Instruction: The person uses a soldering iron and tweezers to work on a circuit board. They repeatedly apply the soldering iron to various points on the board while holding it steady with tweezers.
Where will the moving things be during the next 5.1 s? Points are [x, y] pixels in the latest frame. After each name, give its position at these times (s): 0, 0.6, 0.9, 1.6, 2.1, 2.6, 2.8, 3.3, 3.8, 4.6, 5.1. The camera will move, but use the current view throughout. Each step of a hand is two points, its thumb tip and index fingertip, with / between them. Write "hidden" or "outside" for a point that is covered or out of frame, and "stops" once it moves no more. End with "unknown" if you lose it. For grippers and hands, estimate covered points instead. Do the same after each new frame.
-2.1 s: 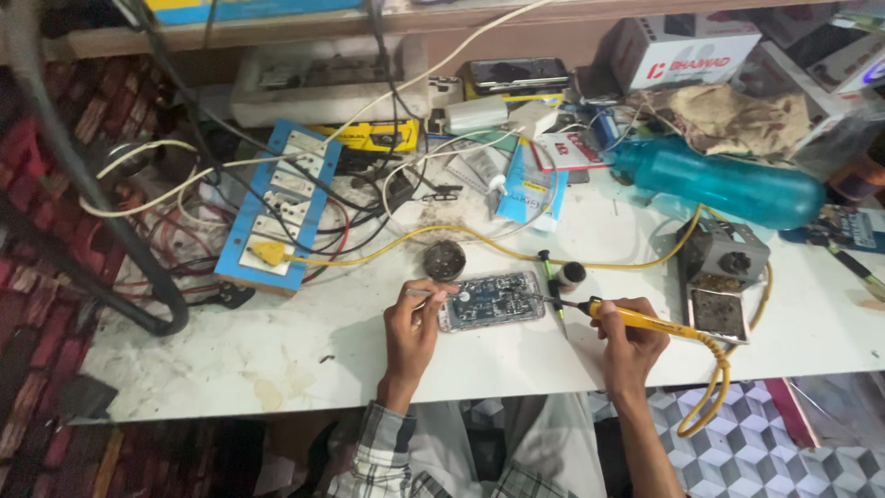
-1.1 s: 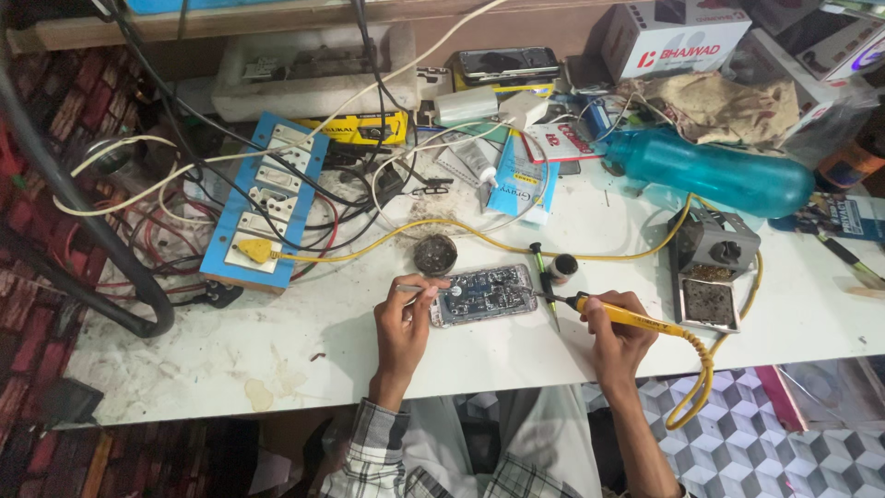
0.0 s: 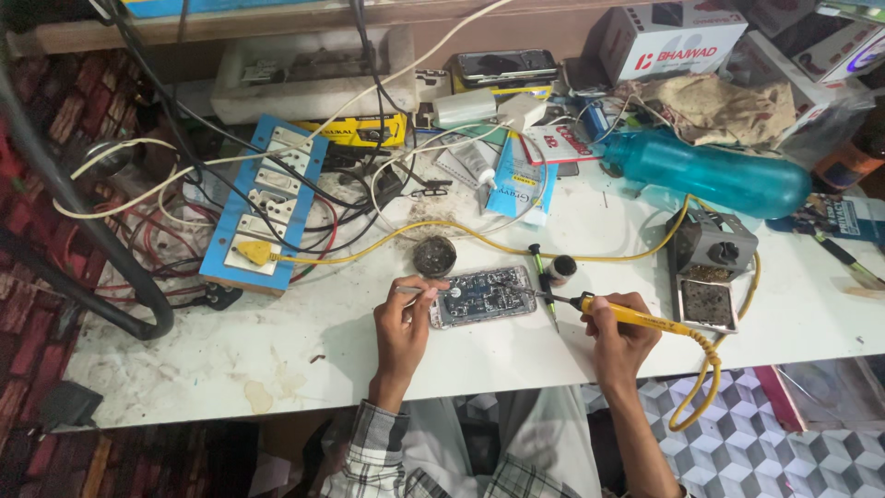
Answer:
yellow soldering iron: [619, 313] [615, 308] [616, 312] [614, 311] [618, 312] [596, 312] [593, 312] [592, 312] [593, 311] stops
right hand: [600, 299]/[598, 305] [596, 296]/[594, 302] [595, 298]/[593, 305] [594, 299]/[593, 306] [596, 299]/[595, 303] [571, 302]/[571, 303] [567, 302]/[566, 300] [566, 302]/[564, 300] [566, 303]/[565, 299] [572, 303]/[569, 300] [573, 302]/[572, 301]

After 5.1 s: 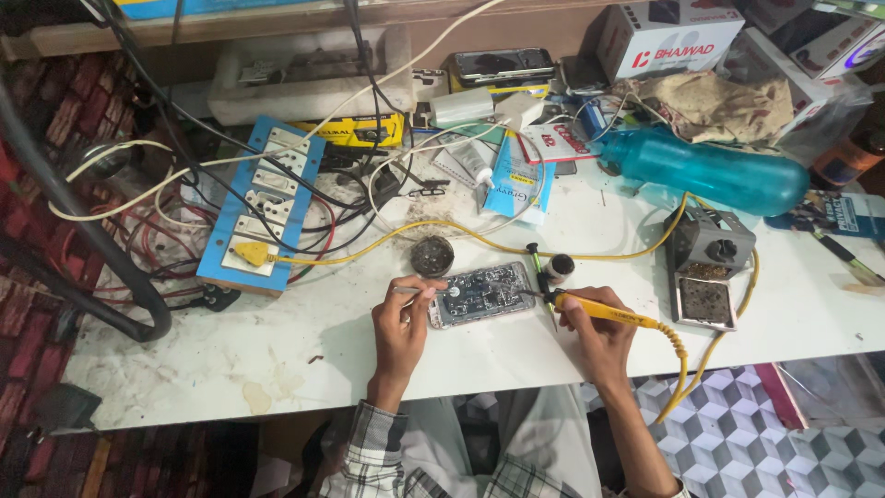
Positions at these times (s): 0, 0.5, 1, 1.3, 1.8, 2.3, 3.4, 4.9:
right hand: [569, 301]/[568, 300] [572, 298]/[572, 299] [589, 296]/[589, 301] [590, 296]/[590, 305] [587, 299]/[588, 307] stops

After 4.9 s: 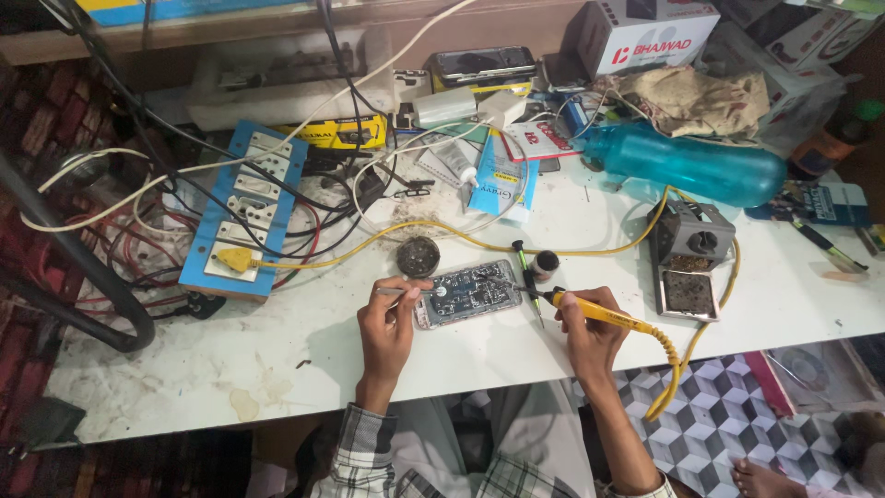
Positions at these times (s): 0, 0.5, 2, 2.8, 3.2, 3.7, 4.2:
metal tweezers: [397, 290] [395, 290] [420, 128] [433, 181] [439, 204] [434, 200] hidden
left hand: [414, 288]/[412, 290] [414, 288]/[411, 289] [436, 153]/[435, 145] [425, 197]/[439, 183] [428, 226]/[432, 206] [434, 205]/[437, 193] [436, 307]/[453, 296]

